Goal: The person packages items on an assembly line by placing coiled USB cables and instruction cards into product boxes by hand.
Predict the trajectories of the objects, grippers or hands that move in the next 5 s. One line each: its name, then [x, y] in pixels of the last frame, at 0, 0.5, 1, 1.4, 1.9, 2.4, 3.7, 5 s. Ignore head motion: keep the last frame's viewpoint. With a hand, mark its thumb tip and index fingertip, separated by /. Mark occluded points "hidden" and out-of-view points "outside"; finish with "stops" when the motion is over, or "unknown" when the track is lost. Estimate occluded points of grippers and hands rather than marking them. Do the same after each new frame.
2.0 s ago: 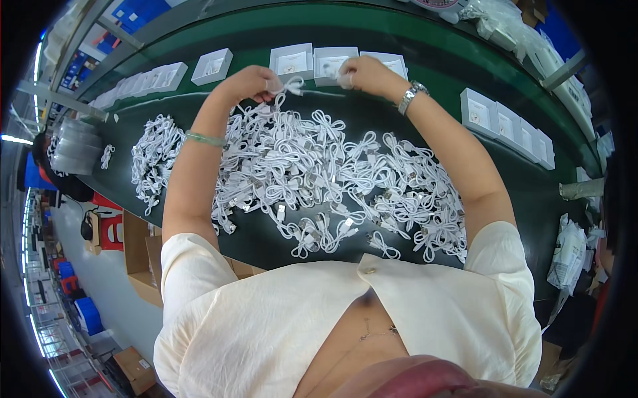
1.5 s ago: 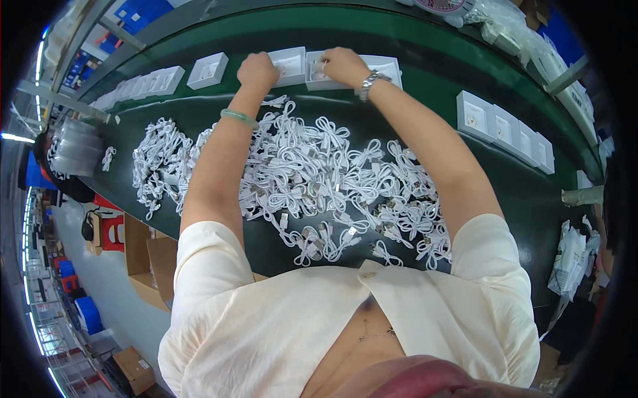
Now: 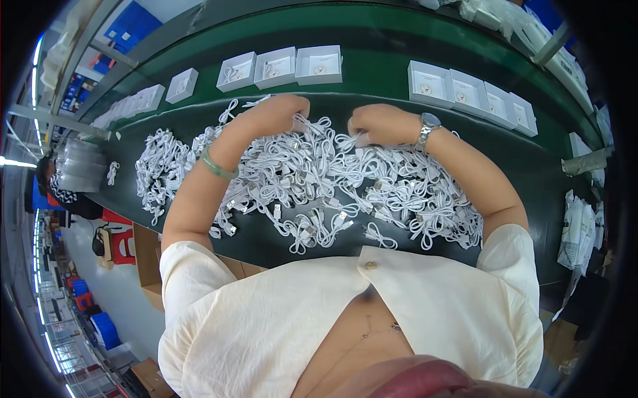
white open box: [498, 104] [498, 104] [498, 104] [498, 104] [498, 104] [498, 104] [498, 104] [412, 78]
coiled white USB cable: [311, 126] [288, 59] [295, 63] [296, 70] [296, 70] [296, 70] [296, 70] hidden
coiled white USB cable: [349, 140] [418, 68] [398, 74] [409, 87] stops
coiled white USB cable: hidden hidden hidden [384, 132] [403, 122] [411, 71] [350, 66] [350, 66]
coiled white USB cable: hidden hidden hidden hidden [464, 145] [466, 86] [430, 81] [385, 72]
left hand: [302, 129]/[305, 117] [287, 62]/[277, 64] [283, 63]/[280, 60] [385, 114]/[384, 107] [387, 119]/[386, 113] [404, 71]/[400, 61] [426, 87]/[419, 93] [395, 92]/[383, 85]
right hand: [361, 143]/[362, 138] [420, 70]/[421, 70] [401, 74]/[399, 71] [432, 115]/[430, 109] [462, 139]/[456, 136] [470, 79]/[464, 78] [434, 71]/[432, 71] [445, 135]/[443, 132]

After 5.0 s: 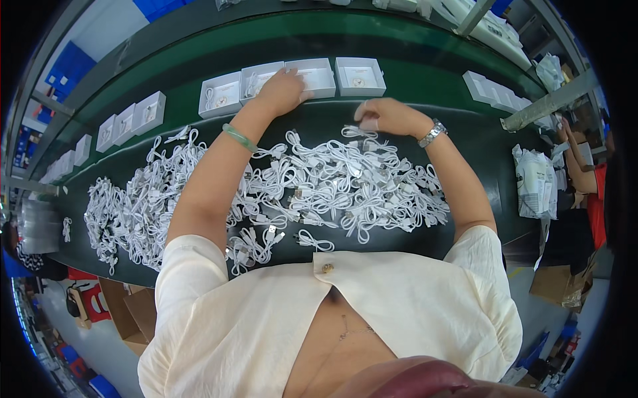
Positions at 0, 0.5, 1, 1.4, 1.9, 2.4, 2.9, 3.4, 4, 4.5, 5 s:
white open box: [220, 96] [220, 96] [220, 96] [220, 96] [137, 119] [99, 140] [53, 190] [53, 190] hidden hidden hidden
white open box: [259, 81] [259, 81] [259, 81] [259, 81] [166, 104] [119, 128] [63, 180] [63, 180] hidden hidden hidden
white open box: [313, 79] [302, 74] [294, 73] [261, 78] [196, 97] [143, 116] [72, 174] [72, 174] hidden hidden hidden
white open box: [360, 77] [360, 77] [338, 77] [315, 76] [238, 89] [169, 109] [138, 122] stops
coiled white USB cable: [357, 131] [352, 100] [329, 74] [308, 77] [308, 77] [308, 77] hidden hidden hidden hidden hidden
coiled white USB cable: hidden hidden hidden hidden hidden hidden hidden hidden hidden [355, 135] [377, 113]
coiled white USB cable: hidden hidden hidden hidden hidden hidden hidden hidden [373, 111] [416, 140] [425, 138]
left hand: [310, 95]/[298, 91] [296, 96]/[286, 91] [298, 96]/[282, 87] [272, 98]/[254, 90] [175, 108]/[156, 112] [160, 118]/[144, 121] [223, 193]/[342, 182] outside [267, 143]/[266, 125] [331, 135]/[330, 130] [369, 98]/[368, 105]
right hand: [364, 126]/[362, 123] [356, 103]/[358, 100] [329, 74]/[334, 74] [341, 81]/[344, 80] [269, 87]/[269, 91] [183, 104]/[186, 108] [207, 101]/[209, 93] [360, 186]/[350, 152] [390, 137]/[378, 115] [432, 145]/[422, 134] [425, 136]/[422, 137]

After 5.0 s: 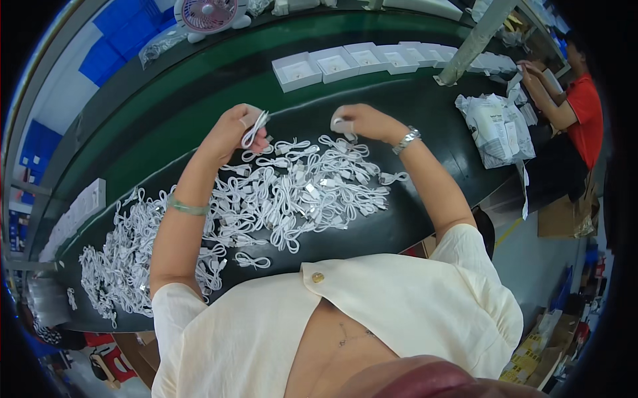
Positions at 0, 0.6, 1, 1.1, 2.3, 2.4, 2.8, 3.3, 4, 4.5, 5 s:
white open box: [296, 72] [296, 72] [296, 72] [296, 72] [296, 72] [296, 72] [296, 72] [296, 72] [296, 72] [296, 72] [119, 153]
white open box: [333, 64] [333, 64] [333, 64] [333, 64] [333, 64] [333, 64] [333, 64] [333, 64] [333, 64] [189, 111] [149, 136]
white open box: [365, 58] [365, 58] [365, 58] [365, 58] [365, 58] [365, 58] [365, 58] [310, 62] [283, 72] [235, 91] [178, 118]
white open box: [397, 59] [397, 59] [397, 59] [397, 59] [397, 59] [397, 59] [346, 61] [339, 63] [320, 68] [274, 81] [208, 107]
coiled white USB cable: [255, 128] [271, 65] hidden hidden [243, 79] [243, 79] [243, 79] [243, 79] [243, 79] [243, 79] hidden
coiled white USB cable: [344, 126] [316, 57] [305, 68] [306, 73] hidden hidden hidden [257, 85] hidden hidden hidden
coiled white USB cable: hidden hidden hidden hidden [295, 86] [299, 77] [312, 58] hidden hidden hidden hidden
coiled white USB cable: hidden hidden hidden hidden [365, 64] [361, 64] [344, 66] [336, 68] hidden hidden hidden
left hand: [260, 113]/[263, 120] [271, 67]/[268, 66] [272, 75]/[269, 71] [270, 76]/[269, 73] [296, 77]/[300, 78] [299, 70]/[302, 69] [309, 54]/[307, 49] [316, 75]/[311, 66] [284, 96]/[280, 82] [235, 111]/[234, 101] [166, 138]/[170, 131]
right hand: [337, 126]/[337, 128] [312, 57]/[314, 53] [303, 60]/[306, 63] [306, 70]/[312, 74] [362, 60]/[366, 63] [359, 58]/[365, 59] [343, 63]/[345, 64] [333, 66]/[337, 66] [308, 73]/[316, 73] [261, 89]/[268, 88] [191, 126]/[194, 119]

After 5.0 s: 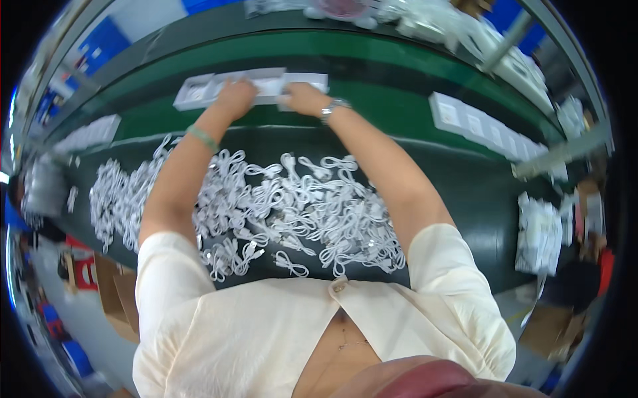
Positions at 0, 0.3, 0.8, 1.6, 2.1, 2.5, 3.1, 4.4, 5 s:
white open box: [195, 92] [195, 95] [172, 98] [172, 98] [172, 98] [172, 98] [172, 98] [172, 98] hidden
white open box: [229, 88] [220, 91] [195, 95] [195, 95] [195, 95] [195, 95] [195, 95] [195, 95] hidden
white open box: [266, 85] [254, 85] [226, 90] [226, 90] [226, 90] [226, 90] [226, 90] [226, 90] hidden
white open box: [305, 91] [296, 92] [266, 94] [266, 94] [266, 94] [266, 94] [266, 94] [266, 94] hidden
white open box: [448, 112] [448, 112] [448, 112] [316, 88] [275, 86] stops
white open box: [476, 124] [476, 124] [476, 124] [358, 96] [312, 89] stops
white open box: [496, 135] [496, 135] [496, 135] [399, 108] [356, 100] stops
white open box: [513, 144] [513, 144] [505, 138] [434, 117] [420, 112] [420, 112] [420, 112] [377, 106] [390, 107]
coiled white USB cable: hidden [331, 163] [336, 162] [323, 126] [294, 81] [288, 83] [266, 93] stops
coiled white USB cable: [339, 162] [339, 162] [339, 162] [339, 162] [378, 167] [332, 85] [299, 90] stops
coiled white USB cable: hidden hidden hidden hidden hidden [309, 172] [309, 172] [324, 93] [341, 96]
coiled white USB cable: hidden hidden hidden hidden hidden hidden [346, 181] [374, 104] [374, 104]
left hand: [246, 99]/[252, 93] [274, 106]/[277, 94] [325, 177]/[335, 159] [317, 128]/[317, 126] [290, 79]/[287, 75] [278, 81]/[277, 74] [295, 168]/[303, 157] [314, 88]/[315, 84] [355, 175]/[339, 162]
right hand: [279, 100]/[283, 94] [330, 87]/[332, 79] [490, 129]/[501, 133] [411, 113]/[418, 104] [384, 169]/[386, 166] [335, 81]/[336, 86] [349, 183]/[352, 170] [381, 100]/[380, 93] [427, 198]/[429, 188]

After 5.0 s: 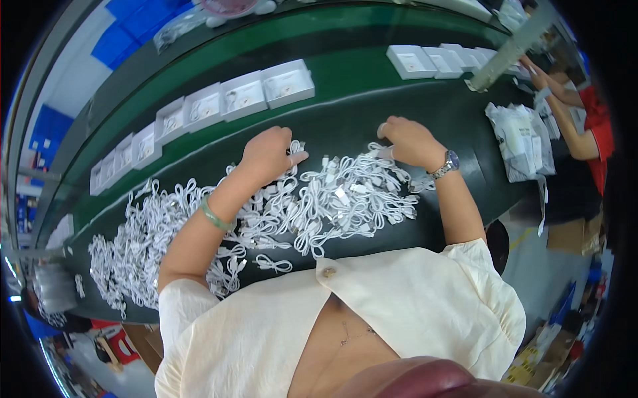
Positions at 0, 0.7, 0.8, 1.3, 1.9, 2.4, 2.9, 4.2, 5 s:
white open box: [411, 62] [411, 62] [411, 62] [411, 62] [411, 62] [411, 62] [411, 62] [411, 62] [323, 64]
white open box: hidden hidden hidden hidden hidden [449, 54] [449, 54] [449, 54] [418, 59]
coiled white USB cable: [380, 150] [396, 54] [393, 62] [371, 62] [371, 62] [371, 62] [371, 62] [371, 62] hidden
coiled white USB cable: [296, 150] [338, 117] [334, 115] [329, 101] [408, 63] [396, 62] [396, 62] hidden hidden
coiled white USB cable: hidden [423, 186] [423, 186] [423, 186] [423, 186] [423, 182] [429, 119] [390, 55] [390, 55]
coiled white USB cable: hidden hidden hidden hidden hidden [373, 165] [354, 122] [370, 73] [412, 61]
left hand: [302, 155]/[283, 149] [338, 109]/[346, 110] [333, 107]/[341, 106] [321, 94]/[339, 91] [340, 108]/[349, 106] [369, 174]/[369, 159] [347, 126]/[349, 128] [348, 121]/[347, 116] [346, 108]/[346, 86]
right hand: [384, 148]/[383, 136] [396, 56]/[401, 58] [394, 61]/[398, 62] [327, 108]/[329, 94] [408, 64]/[408, 56] [420, 180]/[417, 163] [430, 120]/[434, 119] [368, 71]/[365, 70] [406, 59]/[409, 60]

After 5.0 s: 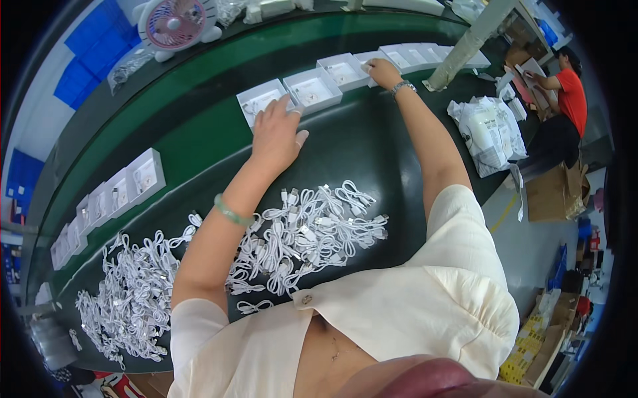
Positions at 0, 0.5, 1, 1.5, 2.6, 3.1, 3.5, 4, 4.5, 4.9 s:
white open box: [263, 103] [161, 167] [106, 215] hidden hidden hidden hidden hidden hidden hidden
white open box: [312, 91] [222, 125] [149, 170] hidden hidden hidden hidden hidden hidden hidden
white open box: [343, 72] [267, 95] [184, 136] hidden hidden hidden hidden hidden hidden hidden
white open box: [375, 67] [293, 94] [183, 151] [142, 162] hidden hidden hidden hidden hidden hidden
stack of white instruction cards: hidden hidden hidden hidden [494, 133] [501, 131] [514, 120] [324, 131] [294, 123] [328, 144]
left hand: [302, 133]/[299, 110] [209, 149]/[212, 143] [150, 187]/[150, 179] [139, 181]/[133, 176] [280, 172]/[274, 144] [279, 174]/[273, 147] [293, 144]/[289, 132] [311, 112]/[326, 111] [271, 114]/[280, 107] [320, 133]/[301, 123]
right hand: [362, 66]/[366, 66] [289, 90]/[293, 91] [201, 130]/[204, 128] [150, 173]/[155, 167] [503, 137]/[504, 142] [506, 133]/[506, 132] [522, 123]/[520, 121] [348, 148]/[348, 140] [377, 167]/[375, 165] [395, 131]/[391, 121]

